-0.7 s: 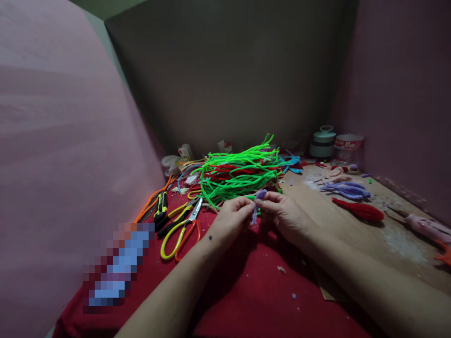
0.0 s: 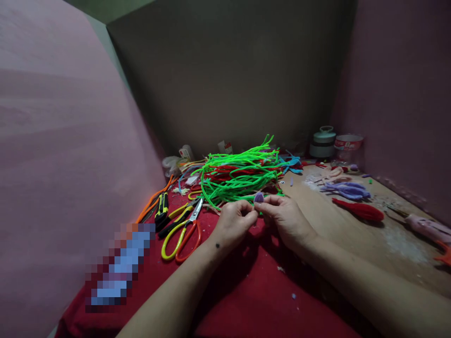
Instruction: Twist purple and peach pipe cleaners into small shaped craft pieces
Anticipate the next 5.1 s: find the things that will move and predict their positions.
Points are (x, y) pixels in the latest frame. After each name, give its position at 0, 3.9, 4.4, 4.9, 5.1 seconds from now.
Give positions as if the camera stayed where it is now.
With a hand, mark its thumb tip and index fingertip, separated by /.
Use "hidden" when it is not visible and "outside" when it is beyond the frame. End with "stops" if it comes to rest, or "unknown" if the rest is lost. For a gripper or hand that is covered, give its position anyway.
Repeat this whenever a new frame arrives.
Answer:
right hand: (255, 202)/(263, 210) (247, 228)/(245, 234) (247, 228)/(246, 235) (247, 233)/(245, 239) (246, 236)/(245, 242)

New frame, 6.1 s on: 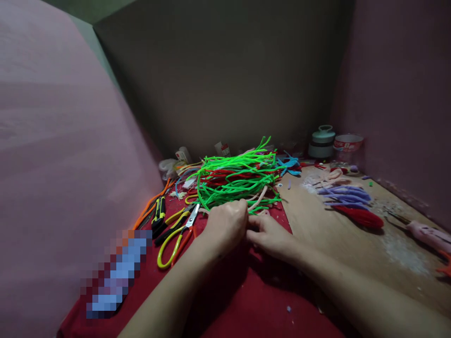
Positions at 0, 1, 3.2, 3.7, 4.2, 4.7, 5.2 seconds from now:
peach pipe cleaner: (250, 210) (252, 201) (244, 214) (248, 206) (251, 200) (250, 203) (248, 211)
left hand: (243, 214)/(242, 215) (256, 204)/(253, 212) unknown
right hand: (246, 237)/(240, 238) (262, 196)/(258, 197) (255, 215)/(252, 209) (257, 207)/(254, 202) (265, 198)/(260, 195) (257, 204)/(253, 201) (259, 201)/(256, 198)

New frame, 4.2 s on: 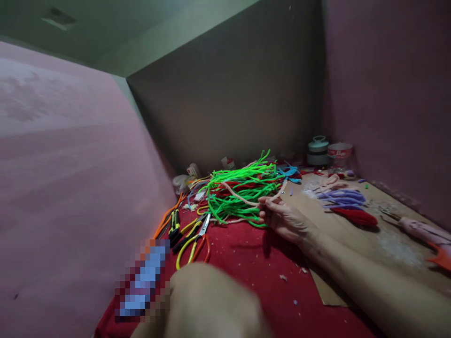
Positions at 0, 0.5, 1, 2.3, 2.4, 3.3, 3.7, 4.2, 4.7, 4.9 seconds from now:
peach pipe cleaner: (256, 204) (256, 207) (255, 214) (251, 212) (251, 212) (251, 211) (252, 211) (251, 211) (250, 213) (246, 211)
right hand: (269, 202)/(264, 200) (262, 208)/(259, 207) (263, 206)/(261, 204) (259, 211)/(255, 210) (258, 212)/(254, 210) (256, 216)/(256, 220) (254, 220)/(256, 225) (254, 223)/(252, 228) (255, 227)/(254, 233) (256, 222)/(253, 228)

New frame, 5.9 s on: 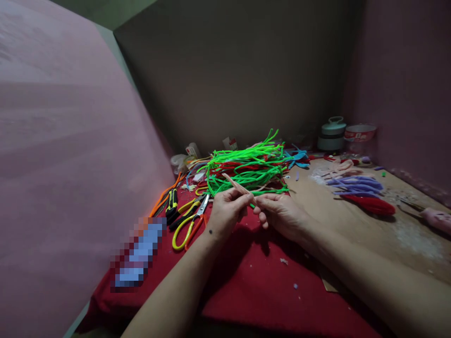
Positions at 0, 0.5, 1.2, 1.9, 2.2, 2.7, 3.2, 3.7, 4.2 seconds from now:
peach pipe cleaner: (241, 189) (240, 189) (246, 196) (246, 199) (246, 197) (246, 196) (246, 195) (264, 175) (255, 182)
left hand: (253, 196)/(253, 200) (252, 197)/(251, 200) (258, 208)/(256, 203) (148, 249)/(135, 241) (158, 243)/(144, 238) (156, 242)/(146, 230) (149, 225)/(144, 218) (265, 192)/(261, 192) (262, 194)/(259, 197)
right hand: (256, 200)/(254, 203) (251, 209)/(254, 209) (249, 214)/(257, 221) (249, 215)/(258, 222) (249, 213)/(258, 220) (249, 211)/(258, 219) (250, 212)/(258, 220) (261, 194)/(261, 197) (257, 200)/(257, 206)

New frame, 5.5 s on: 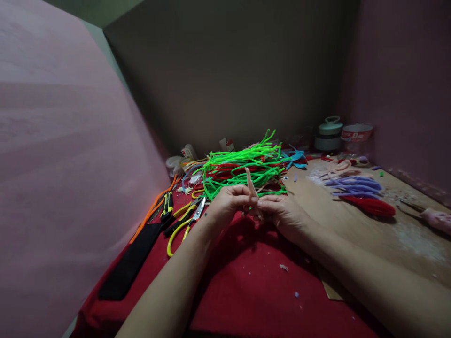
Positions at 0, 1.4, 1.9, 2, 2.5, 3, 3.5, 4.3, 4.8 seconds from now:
peach pipe cleaner: (252, 189) (255, 193) (251, 194) (253, 194) (254, 196) (254, 211) (255, 204) (255, 193) (254, 201)
right hand: (256, 205)/(254, 209) (256, 207)/(257, 216) (259, 205)/(256, 212) (257, 203)/(257, 211) (260, 198)/(262, 204) (258, 209)/(259, 216) (254, 204)/(257, 213) (255, 202)/(257, 209) (258, 207)/(253, 211)

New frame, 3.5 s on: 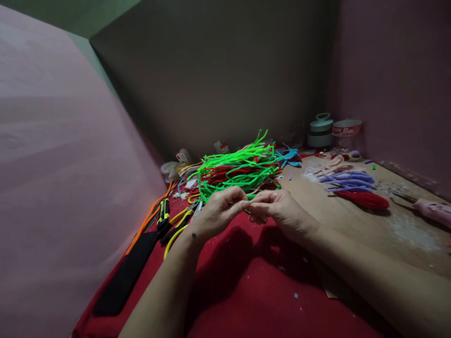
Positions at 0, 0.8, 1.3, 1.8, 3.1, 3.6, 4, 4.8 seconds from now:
peach pipe cleaner: (249, 206) (249, 195) (248, 203) (247, 205) (251, 214) (251, 211) (252, 217) (249, 212)
right hand: (248, 207)/(252, 215) (249, 204)/(251, 211) (253, 208)/(248, 213) (250, 207)/(242, 205) (248, 209)/(253, 219) (249, 203)/(255, 211) (250, 204)/(255, 206) (247, 206)/(256, 211)

